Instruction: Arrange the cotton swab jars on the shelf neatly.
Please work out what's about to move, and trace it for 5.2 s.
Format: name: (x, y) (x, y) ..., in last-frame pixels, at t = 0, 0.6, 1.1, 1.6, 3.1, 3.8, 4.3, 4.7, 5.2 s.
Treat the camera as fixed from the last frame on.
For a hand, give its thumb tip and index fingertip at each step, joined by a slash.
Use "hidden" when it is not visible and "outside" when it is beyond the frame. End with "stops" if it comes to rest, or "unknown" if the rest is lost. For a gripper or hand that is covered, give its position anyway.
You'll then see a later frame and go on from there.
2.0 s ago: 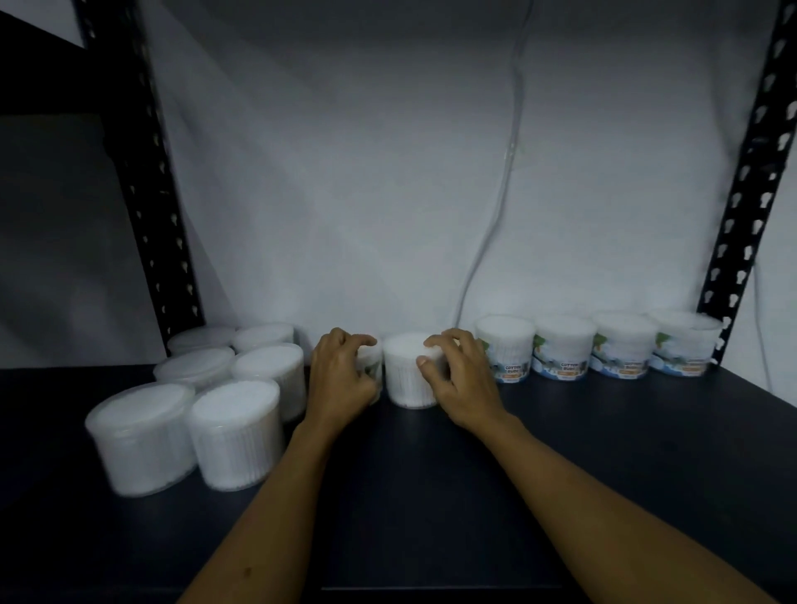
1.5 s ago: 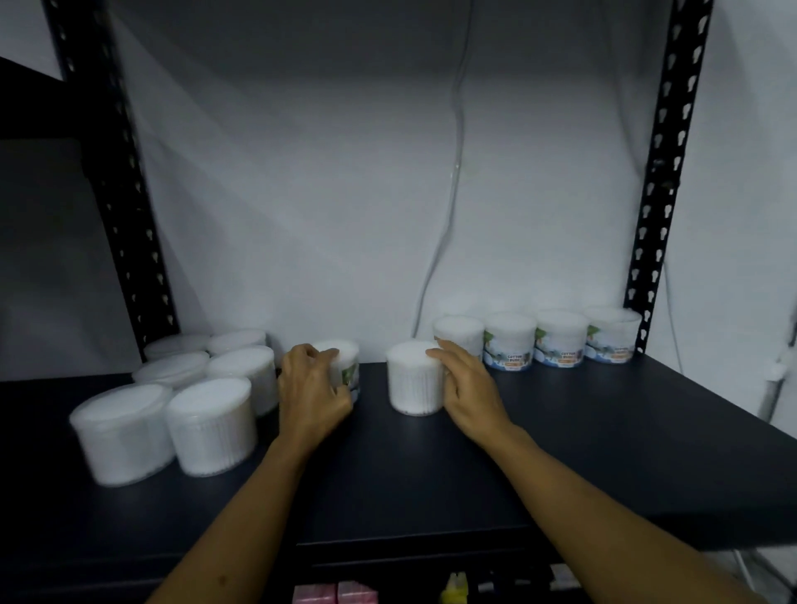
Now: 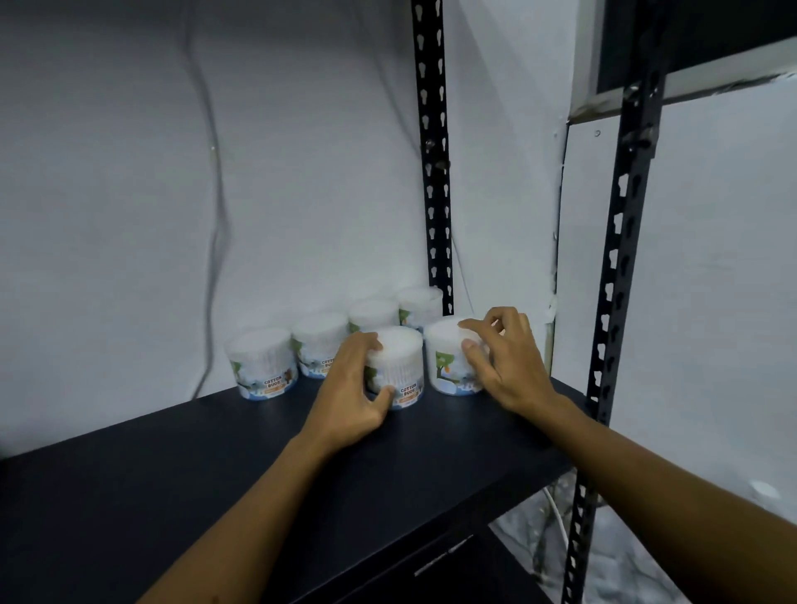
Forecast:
cotton swab jar: (396, 367) (416, 347) (411, 345) (405, 345) stops
cotton swab jar: (455, 356) (467, 337) (461, 334) (456, 332) (449, 329) stops
left hand: (393, 388)/(381, 345) (419, 363)/(399, 320) (418, 363)/(394, 327) (411, 363)/(379, 320) (404, 362)/(379, 322) (403, 367)/(380, 320) (403, 367)/(375, 318) (405, 367)/(375, 337) (400, 367)/(379, 338)
right hand: (468, 340)/(463, 325) (474, 335)/(476, 317) (483, 308)/(474, 312) (465, 315)/(469, 312) (469, 320)/(471, 306) (466, 325)/(466, 311) (464, 326)/(468, 311) (457, 331)/(465, 309) (458, 330)/(465, 308)

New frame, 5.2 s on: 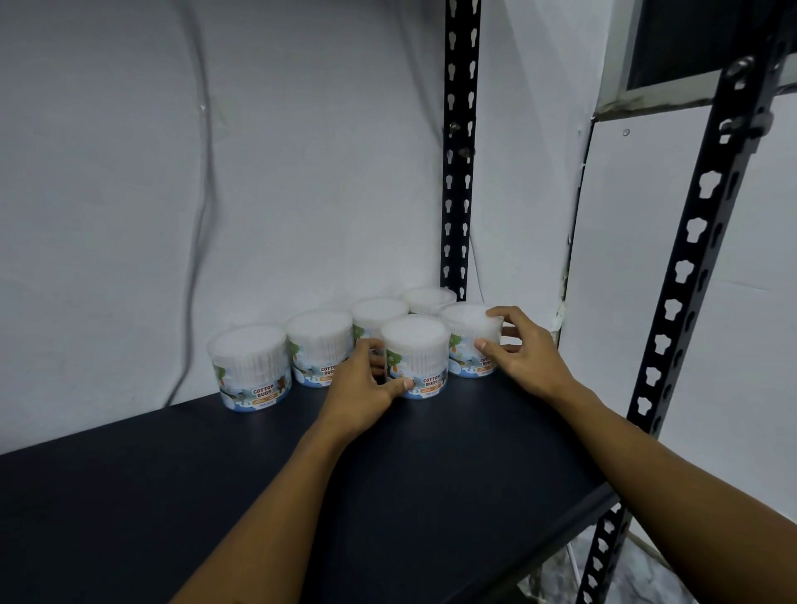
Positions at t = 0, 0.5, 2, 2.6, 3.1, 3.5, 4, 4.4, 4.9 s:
left hand: (413, 380)/(389, 345) (415, 379)/(390, 342) (415, 380)/(389, 340) (417, 380)/(387, 340) (387, 407)/(375, 375) (341, 459)/(343, 446) outside unknown
right hand: (479, 340)/(487, 315) (482, 339)/(488, 315) (495, 338)/(487, 308) (499, 336)/(492, 309) (523, 352)/(525, 335) (454, 427)/(449, 418) (196, 560)/(194, 541) outside outside

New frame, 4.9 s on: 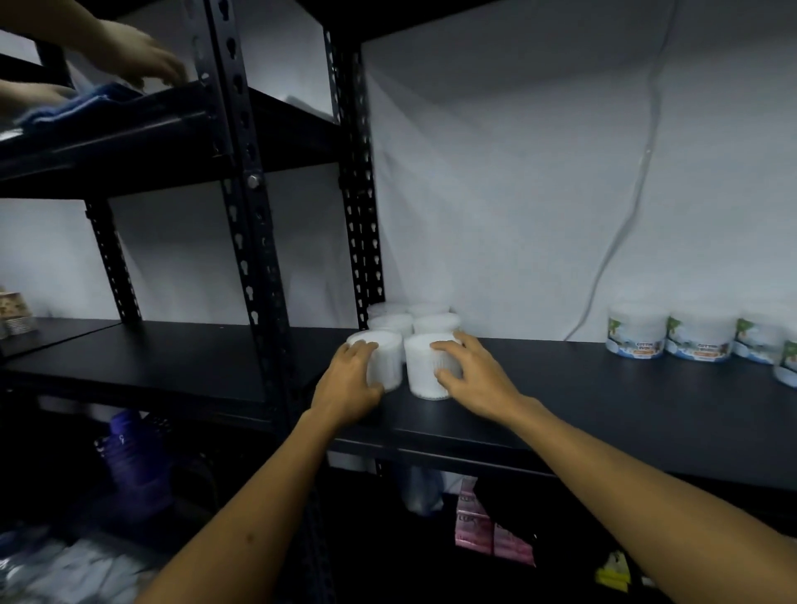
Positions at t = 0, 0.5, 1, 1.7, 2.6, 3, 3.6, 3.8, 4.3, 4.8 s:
cotton swab jar: (381, 359) (457, 380) (556, 377) (527, 336) (526, 328) stops
cotton swab jar: (430, 365) (523, 381) (624, 375) (586, 345) (577, 335) (579, 335) (576, 333) stops
left hand: (378, 384)/(372, 341) (470, 390)/(436, 361) (574, 383)/(536, 352) (515, 340)/(517, 315) (518, 338)/(508, 312) (529, 338)/(510, 312) (529, 337)/(512, 322) stops
right hand: (439, 373)/(433, 345) (545, 389)/(549, 357) (667, 388)/(655, 355) (596, 348)/(605, 322) (600, 335)/(594, 317) (584, 340)/(599, 319) (592, 338)/(585, 319) (601, 335)/(589, 315) (585, 338)/(584, 317) (586, 338)/(585, 316)

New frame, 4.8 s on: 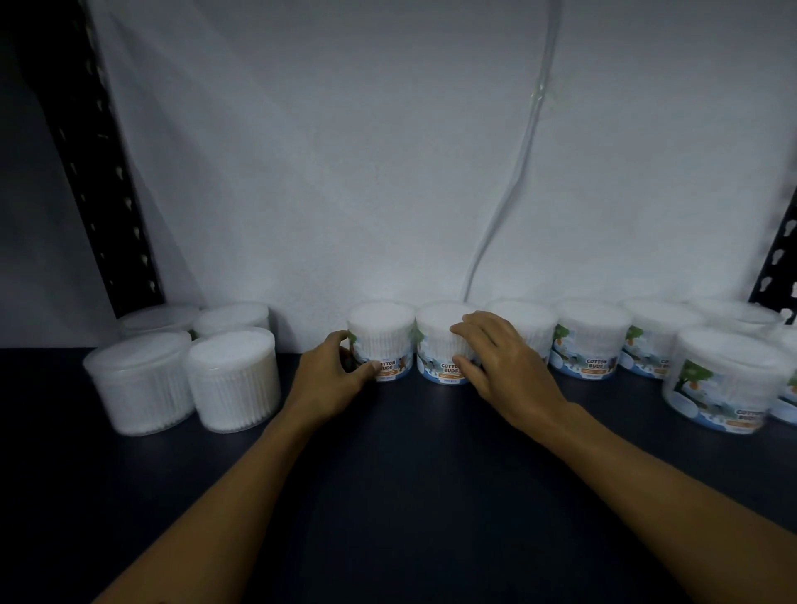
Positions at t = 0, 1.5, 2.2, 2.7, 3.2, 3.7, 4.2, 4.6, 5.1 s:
cotton swab jar: (141, 381) (141, 381) (141, 381) (141, 381) (141, 381) (157, 371) (164, 394) (235, 416) (441, 409)
cotton swab jar: (233, 379) (233, 379) (233, 379) (233, 379) (233, 379) (227, 381) (243, 393) (327, 412) (518, 409)
left hand: (378, 360)/(357, 331) (378, 361)/(356, 330) (379, 361)/(355, 334) (361, 393)/(351, 370) (209, 435)/(200, 435) (151, 421)/(141, 356) (145, 442)/(143, 383) (251, 450)/(209, 399) (466, 435)/(423, 388)
right hand: (459, 360)/(458, 328) (468, 352)/(459, 325) (467, 352)/(458, 320) (440, 401)/(423, 378) (327, 427)/(317, 389) (231, 410)/(230, 344) (246, 419)/(254, 363) (324, 445)/(350, 369) (537, 441)/(531, 380)

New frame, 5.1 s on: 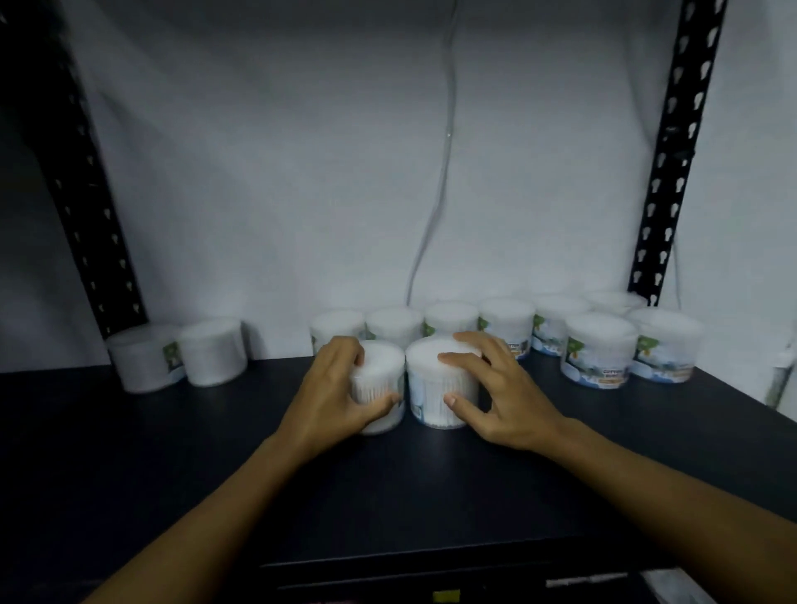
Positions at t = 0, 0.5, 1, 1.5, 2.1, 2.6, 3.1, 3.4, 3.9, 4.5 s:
cotton swab jar: (377, 384) (450, 369) (450, 366) (458, 363) (453, 362) (461, 362) stops
cotton swab jar: (440, 381) (511, 367) (523, 363) (520, 362) (524, 360) (526, 359) stops
left hand: (394, 399)/(362, 368) (453, 385)/(451, 349) (427, 367)/(442, 339) (442, 367)/(446, 345) (444, 368)/(419, 325) (452, 373)/(434, 346) (450, 371)/(438, 347) (454, 369)/(436, 340) (461, 372)/(439, 341) (463, 378)/(440, 347)
right hand: (446, 399)/(444, 357) (522, 382)/(511, 344) (539, 365)/(525, 342) (528, 360)/(534, 342) (537, 358)/(533, 345) (536, 358)/(533, 341) (553, 357)/(533, 338) (560, 358)/(536, 337) stops

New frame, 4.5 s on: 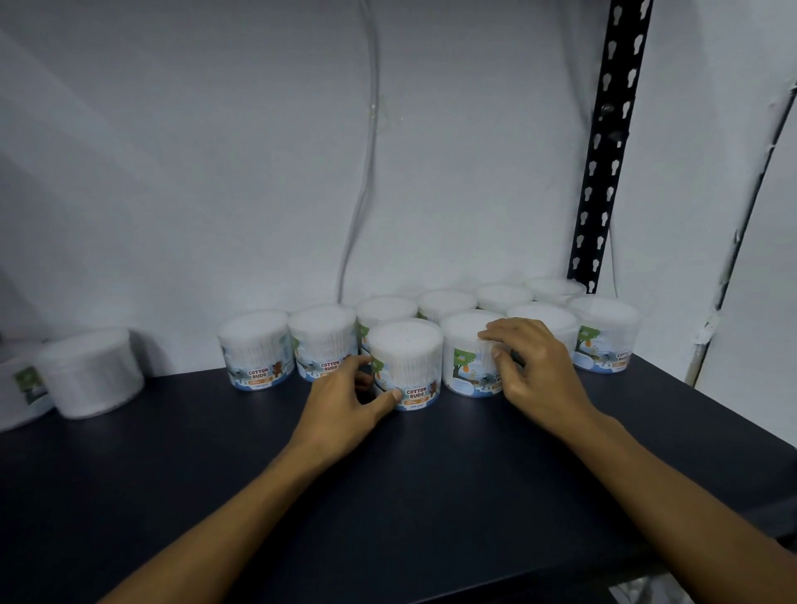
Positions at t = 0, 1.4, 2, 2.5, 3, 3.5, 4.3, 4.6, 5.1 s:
cotton swab jar: (21, 385) (21, 385) (21, 385) (19, 367) (59, 384) (93, 411) (250, 406) (265, 395) (275, 386)
cotton swab jar: (91, 372) (91, 372) (91, 372) (84, 372) (96, 387) (162, 406) (311, 406) (324, 401) (330, 392)
left hand: (399, 386)/(373, 350) (399, 388)/(377, 360) (247, 435)/(244, 436) (8, 418)/(2, 382) (9, 416)/outside (20, 472)/(2, 416) (234, 452)/(199, 379) (240, 443)/(223, 378) (253, 426)/(230, 364)
right hand: (501, 352)/(481, 335) (491, 354)/(480, 334) (311, 440)/(295, 419) (100, 394)/(95, 345) (63, 393)/(89, 360) (197, 396)/(170, 375) (328, 417)/(304, 383) (330, 418)/(326, 382) (323, 401)/(322, 370)

